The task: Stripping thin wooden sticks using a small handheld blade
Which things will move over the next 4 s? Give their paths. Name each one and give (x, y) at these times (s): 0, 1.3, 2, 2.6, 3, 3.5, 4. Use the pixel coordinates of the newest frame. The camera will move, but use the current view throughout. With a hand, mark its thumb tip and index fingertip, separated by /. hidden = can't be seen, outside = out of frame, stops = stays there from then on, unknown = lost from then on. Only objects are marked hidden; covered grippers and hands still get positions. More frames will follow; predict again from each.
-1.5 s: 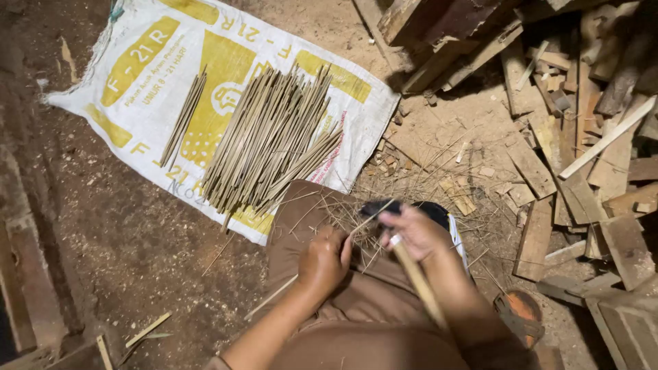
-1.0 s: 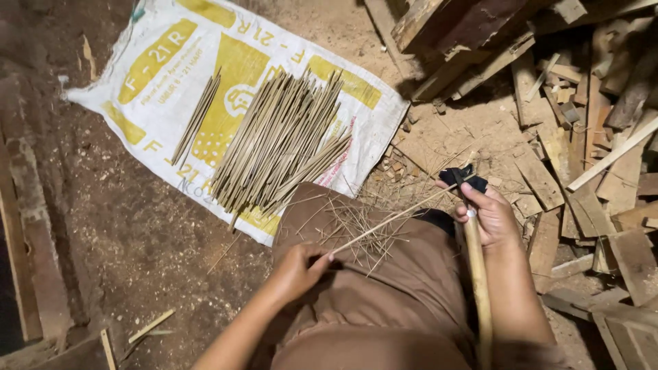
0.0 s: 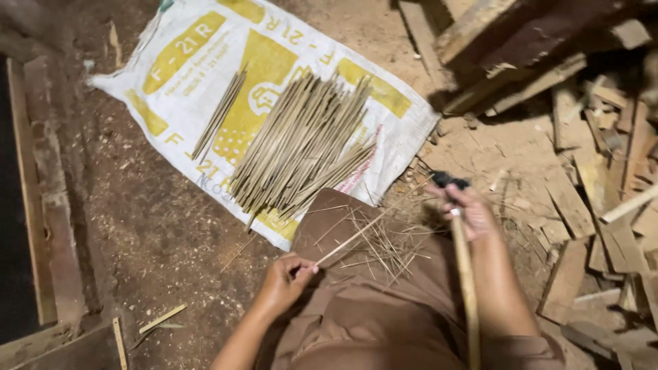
knife with long wooden handle: (466, 267) (309, 154) (386, 213) (469, 311) (482, 339) (475, 344) (532, 330)
thin wooden stick: (355, 237) (220, 114) hidden hidden hidden hidden hidden
thin wooden stick: hidden hidden hidden hidden hidden (426, 256) (441, 248)
left hand: (315, 270)/(315, 274) (205, 157)/(202, 159) (312, 194)/(303, 190) (301, 198)/(295, 199) (280, 247)/(280, 246) (362, 296)/(363, 287) (373, 287)/(376, 286)
right hand: (447, 188)/(440, 183) (263, 112)/(266, 113) (364, 191)/(356, 191) (450, 258)/(438, 246) (469, 255)/(466, 256) (455, 255)/(454, 246) (553, 229)/(546, 223)

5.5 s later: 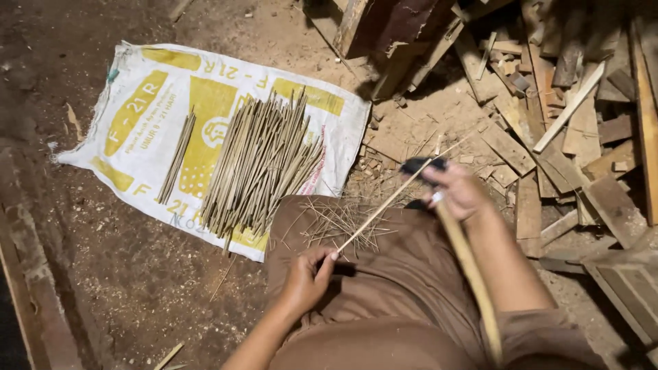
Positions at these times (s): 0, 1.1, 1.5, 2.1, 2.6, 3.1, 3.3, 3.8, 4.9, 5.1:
knife with long wooden handle: (466, 257) (472, 251) (439, 262) (458, 255) (440, 264) (442, 265) (422, 272) (405, 276) (443, 266) (411, 263)
thin wooden stick: (380, 209) (375, 209) (378, 207) (379, 211) (374, 220) (372, 215) (351, 230) (334, 244) (288, 206) (319, 219)
left hand: (335, 254)/(341, 257) (334, 256)/(345, 261) (334, 254)/(345, 260) (336, 252)/(343, 265) (333, 259)/(343, 269) (325, 254)/(329, 267) (343, 248)/(344, 243) (345, 240)/(348, 240) (296, 217)/(299, 217) (315, 221)/(322, 215)
right hand: (426, 170)/(418, 163) (440, 160)/(436, 156) (395, 190)/(395, 185) (416, 172)/(408, 162) (400, 198)/(392, 189) (404, 197)/(395, 187) (383, 207)/(384, 205) (359, 225)/(360, 219) (418, 199)/(403, 190) (382, 196)/(369, 200)

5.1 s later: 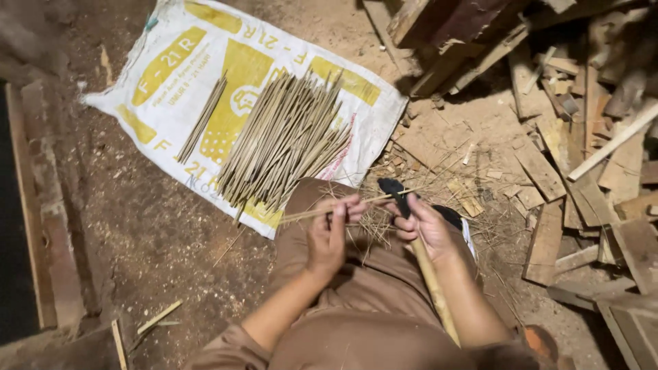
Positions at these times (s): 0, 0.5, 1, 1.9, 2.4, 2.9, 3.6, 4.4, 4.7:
knife with long wooden handle: (427, 267) (422, 279) (437, 279) (443, 276) (409, 292) (415, 288) (452, 271) (455, 274) (425, 282)
thin wooden stick: (344, 207) (398, 202) (393, 215) (389, 219) (390, 222) (391, 218) (392, 219) (390, 216) (356, 237)
left hand: (340, 207)/(348, 203) (363, 230)/(363, 226) (363, 241)/(364, 242) (360, 244)/(366, 240) (358, 248)/(366, 244) (360, 244)/(369, 251) (358, 248)/(370, 243) (346, 249)/(355, 248) (361, 241)/(364, 239)
right hand: (409, 195)/(394, 197) (395, 211)/(399, 210) (412, 204)/(411, 206) (410, 196)/(416, 194) (377, 238)/(381, 238) (380, 233)/(382, 236) (430, 189)/(420, 181) (426, 196)/(427, 192) (389, 219)/(395, 215)

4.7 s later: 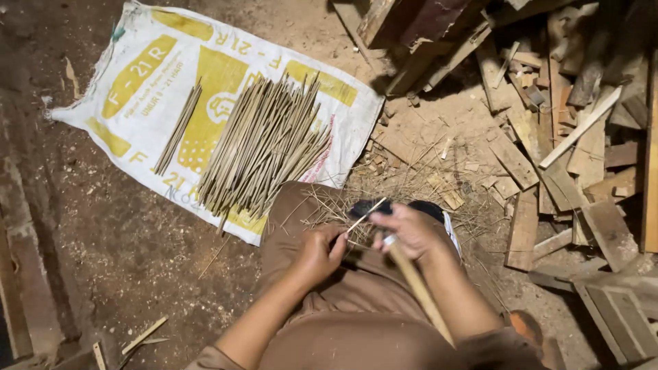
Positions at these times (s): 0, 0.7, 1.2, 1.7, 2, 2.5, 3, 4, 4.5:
knife with long wooden handle: (411, 276) (414, 267) (385, 269) (428, 265) (452, 245) (390, 184) (296, 152) (291, 148) (392, 208)
thin wooden stick: (341, 236) (322, 248) (389, 175) (349, 217) (330, 215) (265, 198) (217, 161) hidden hidden
left hand: (347, 240)/(350, 238) (350, 234)/(346, 233) (335, 230)/(334, 229) (287, 259)/(288, 261) (269, 264)/(271, 262) (232, 236)/(233, 237) (199, 198)/(200, 197) (195, 160)/(190, 160) (247, 165)/(245, 163)
right hand: (373, 216)/(378, 212) (381, 209)/(382, 208) (346, 220)/(345, 214) (390, 197)/(393, 193) (441, 164)/(435, 171) (362, 128)/(363, 131) (244, 110)/(245, 109) (255, 128)/(255, 129) (374, 190)/(370, 188)

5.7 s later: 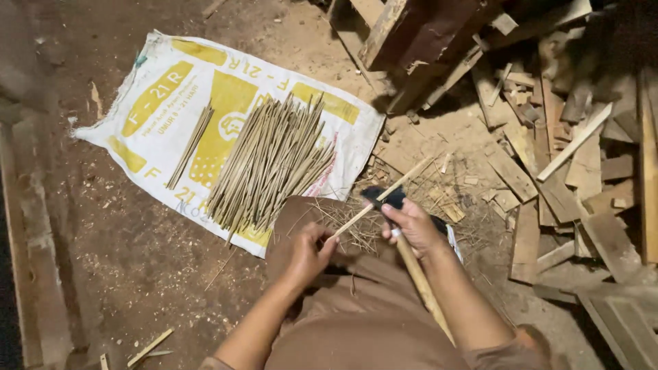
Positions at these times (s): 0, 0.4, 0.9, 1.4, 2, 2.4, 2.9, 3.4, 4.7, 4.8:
knife with long wooden handle: (414, 269) (472, 275) (466, 286) (452, 283) (495, 272) (444, 292) (476, 283) (496, 270) (392, 282) (421, 291)
thin wooden stick: (378, 200) (389, 217) (395, 219) (397, 210) (401, 218) (397, 218) (392, 215) (391, 220) (398, 213) (396, 215)
left hand: (336, 242)/(333, 239) (337, 260)/(339, 256) (345, 259)/(347, 257) (348, 251)/(352, 252) (348, 265)/(353, 267) (354, 256)/(354, 264) (344, 256)/(348, 254) (345, 258)/(349, 258) (350, 247)/(349, 250) (345, 253)/(347, 254)
right hand: (382, 207)/(384, 204) (450, 179)/(453, 176) (425, 196)/(427, 190) (409, 200)/(410, 194) (484, 167)/(488, 168) (407, 216)/(409, 212) (465, 186)/(460, 185) (506, 170)/(509, 176) (370, 238)/(372, 228) (391, 224)/(405, 219)

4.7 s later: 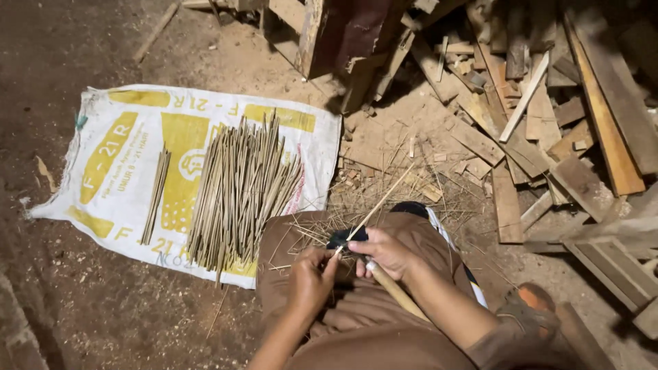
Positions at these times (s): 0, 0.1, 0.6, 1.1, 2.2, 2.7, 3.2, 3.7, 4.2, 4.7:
knife with long wooden handle: (385, 282) (414, 283) (413, 280) (405, 277) (424, 263) (412, 266) (443, 251) (419, 270) (426, 272) (440, 265)
thin wooden stick: (372, 212) (371, 214) (370, 213) (363, 213) (354, 219) (298, 294) (317, 228) (342, 223) (363, 218) (361, 222)
left hand: (335, 259)/(335, 262) (331, 265)/(333, 266) (333, 261)/(331, 265) (325, 258)/(319, 266) (312, 261)/(308, 266) (331, 258)/(327, 257) (309, 249)/(313, 253) (280, 246)/(290, 242) (326, 277)/(312, 239) (331, 267)/(329, 266)
right hand: (351, 245)/(353, 232) (368, 225)/(383, 214) (367, 226)/(380, 213) (358, 223)/(373, 209) (381, 202)/(380, 197) (365, 205)/(367, 198) (416, 187)/(411, 182) (384, 199)/(368, 210) (381, 202)/(377, 199) (397, 187)/(397, 184)

